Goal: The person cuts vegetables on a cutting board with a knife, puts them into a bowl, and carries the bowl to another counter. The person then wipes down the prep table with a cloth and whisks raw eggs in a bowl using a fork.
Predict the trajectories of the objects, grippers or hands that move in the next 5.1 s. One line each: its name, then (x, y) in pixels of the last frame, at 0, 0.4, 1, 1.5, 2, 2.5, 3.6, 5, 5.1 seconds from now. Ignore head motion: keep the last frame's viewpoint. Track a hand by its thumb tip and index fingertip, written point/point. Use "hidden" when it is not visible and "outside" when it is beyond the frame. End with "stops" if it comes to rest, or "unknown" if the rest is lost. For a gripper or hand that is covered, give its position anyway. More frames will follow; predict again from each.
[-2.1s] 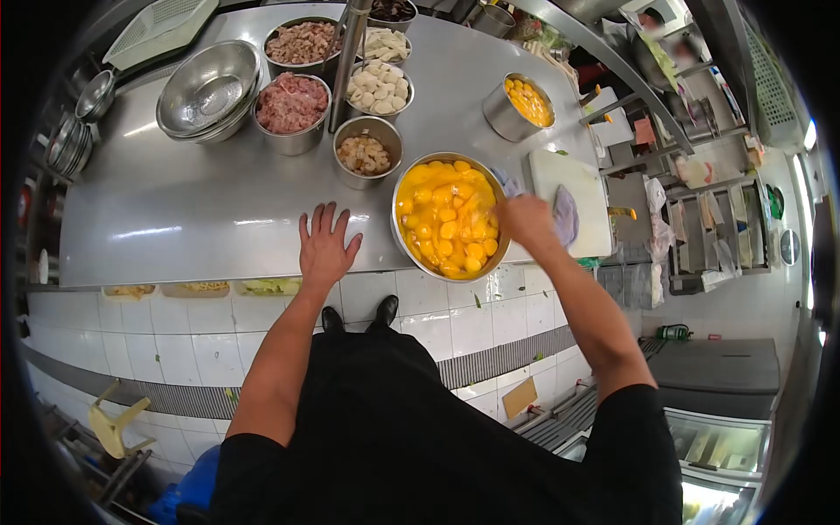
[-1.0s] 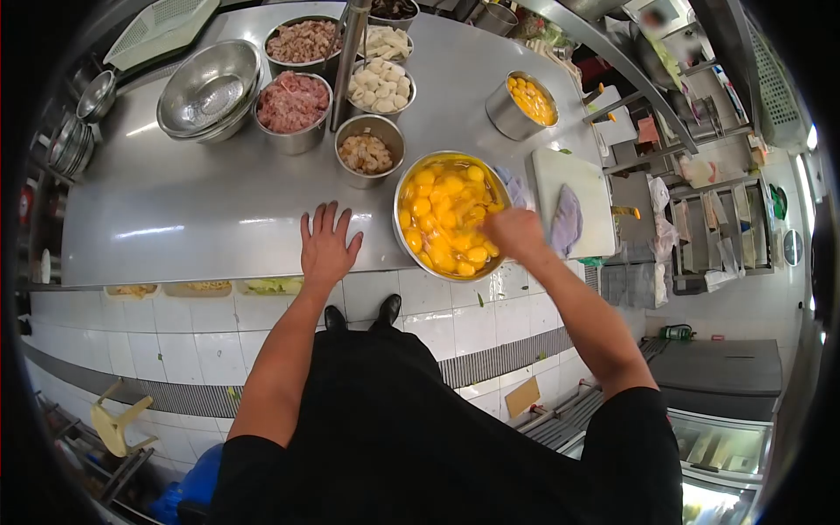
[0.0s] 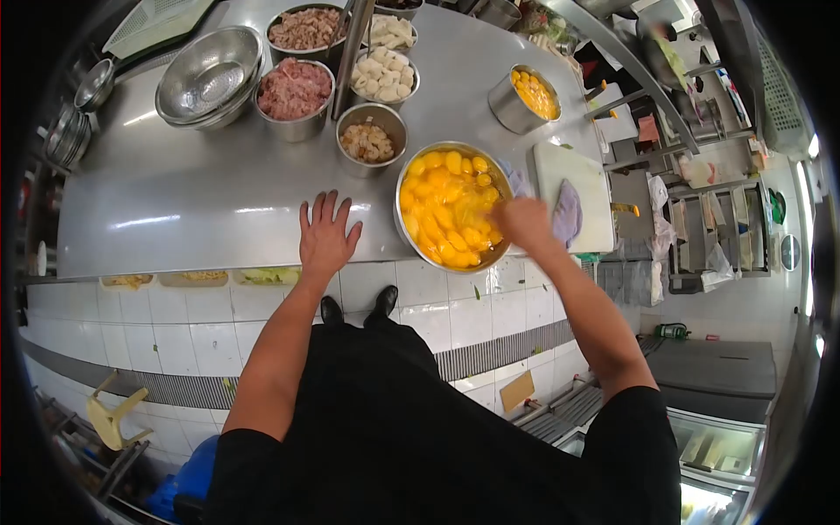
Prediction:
metal fork: (483, 213) (479, 220) (477, 223) (476, 224) (479, 201) (483, 216) (477, 232) (490, 222) (489, 211)
right hand: (503, 214)/(508, 216) (491, 219)/(503, 220) (485, 225)/(498, 225) (491, 212)/(501, 213) (487, 217)/(499, 219) (490, 215)/(503, 217) (481, 228)/(498, 230) (502, 207)/(515, 213) (504, 211)/(512, 216)

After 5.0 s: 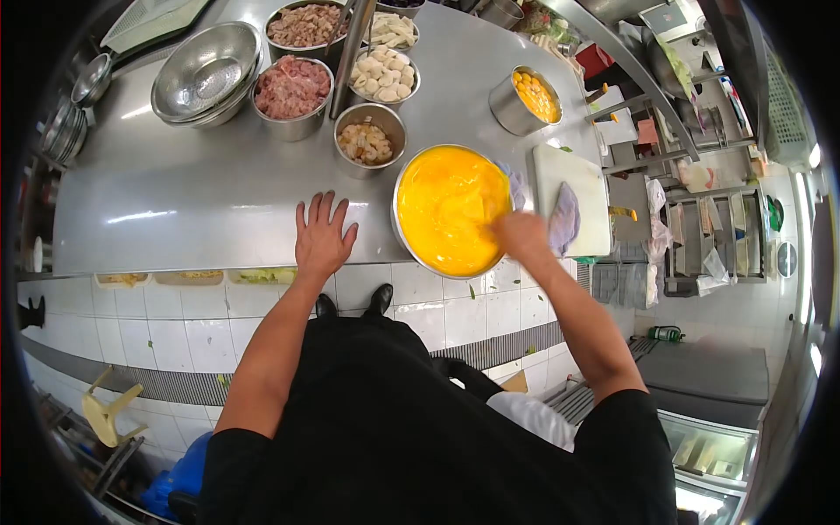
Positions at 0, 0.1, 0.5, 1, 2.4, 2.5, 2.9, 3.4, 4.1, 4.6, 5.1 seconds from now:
metal fork: (488, 226) (487, 215) (483, 217) (495, 209) (492, 194) (486, 228) (486, 224) (481, 234) (496, 189) (484, 228) (480, 223)
right hand: (501, 212)/(514, 218) (503, 216)/(511, 221) (492, 217)/(504, 220) (502, 209)/(511, 214) (494, 221)/(505, 222) (490, 227)/(502, 230) (487, 221)/(501, 225) (489, 232)/(503, 230) (494, 214)/(506, 219) (485, 226)/(498, 229) (493, 212)/(505, 219)

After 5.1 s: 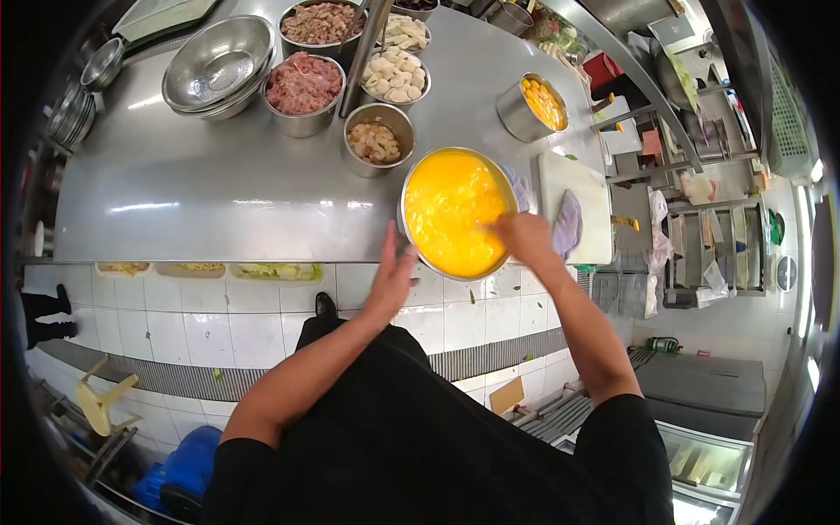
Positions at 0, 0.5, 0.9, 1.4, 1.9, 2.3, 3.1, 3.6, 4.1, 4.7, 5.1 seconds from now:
metal fork: (484, 226) (500, 191) (487, 204) (498, 212) (478, 239) (485, 237) (502, 198) (494, 230) (483, 232) (485, 230) (497, 210)
left hand: (412, 242)/(389, 217) (412, 222)/(402, 188) (336, 219)/(325, 193) stops
right hand: (498, 216)/(510, 223) (498, 219)/(510, 225) (491, 223)/(503, 227) (502, 213)/(509, 219) (501, 215)/(511, 223) (486, 235)/(497, 237) (514, 207)/(521, 215) (499, 221)/(510, 227) (490, 227)/(499, 229) (501, 217)/(511, 221) (505, 199)/(514, 212)

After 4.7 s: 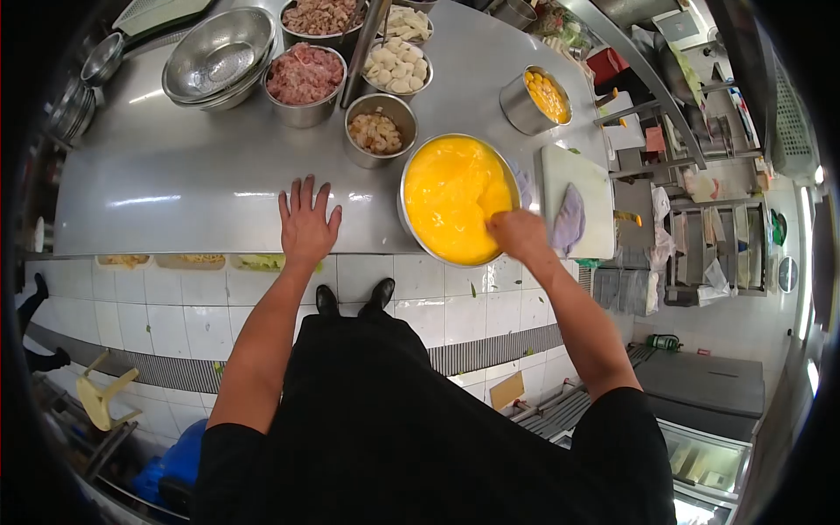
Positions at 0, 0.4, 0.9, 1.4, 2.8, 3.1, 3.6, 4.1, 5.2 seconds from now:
metal fork: (487, 222) (500, 202) (485, 226) (488, 221) (501, 186) (500, 214) (483, 232) stops
right hand: (503, 209)/(513, 213) (508, 190)/(517, 204) (496, 212)/(506, 219) (494, 219)/(506, 219) (498, 228)/(508, 232) (500, 213)/(511, 220) (483, 231)/(498, 235) (491, 226)/(504, 226) (497, 218)/(505, 222)

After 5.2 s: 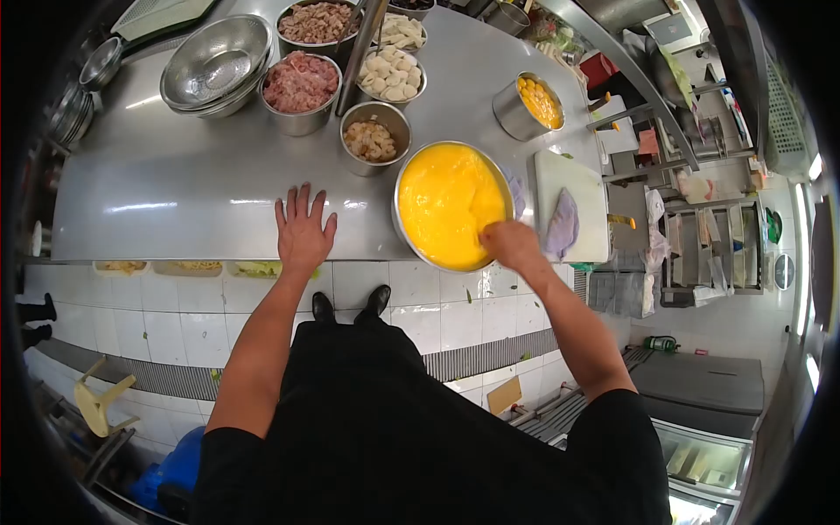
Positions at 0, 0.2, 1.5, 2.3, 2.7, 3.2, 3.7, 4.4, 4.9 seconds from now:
metal fork: (480, 234) (480, 232) (487, 239) (486, 209) (481, 236) (487, 200) (503, 199) (479, 239) (518, 177)
right hand: (491, 224)/(499, 227) (478, 232)/(492, 236) (494, 228)/(504, 233) (504, 214)/(518, 216) (496, 225)/(500, 227) (503, 208)/(508, 217) (526, 206)/(539, 214) (478, 237)/(491, 240) (544, 196)/(555, 205)

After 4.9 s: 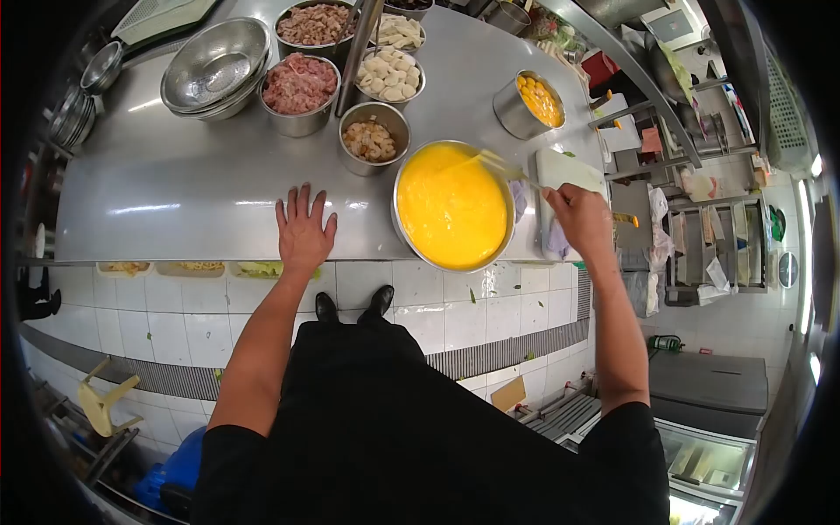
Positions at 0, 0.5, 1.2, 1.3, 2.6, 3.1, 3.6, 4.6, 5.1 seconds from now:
metal fork: (517, 175) (501, 191) (496, 196) (487, 242) (483, 231) (487, 228) (483, 224) (479, 233) (505, 177)
right hand: (543, 194)/(554, 203) (516, 202)/(525, 215) (509, 212)/(519, 219) (489, 236)/(502, 238) (488, 223)/(497, 228) (499, 222)/(506, 230) (498, 226)/(508, 228) (483, 220)/(495, 226) (534, 192)/(541, 204)

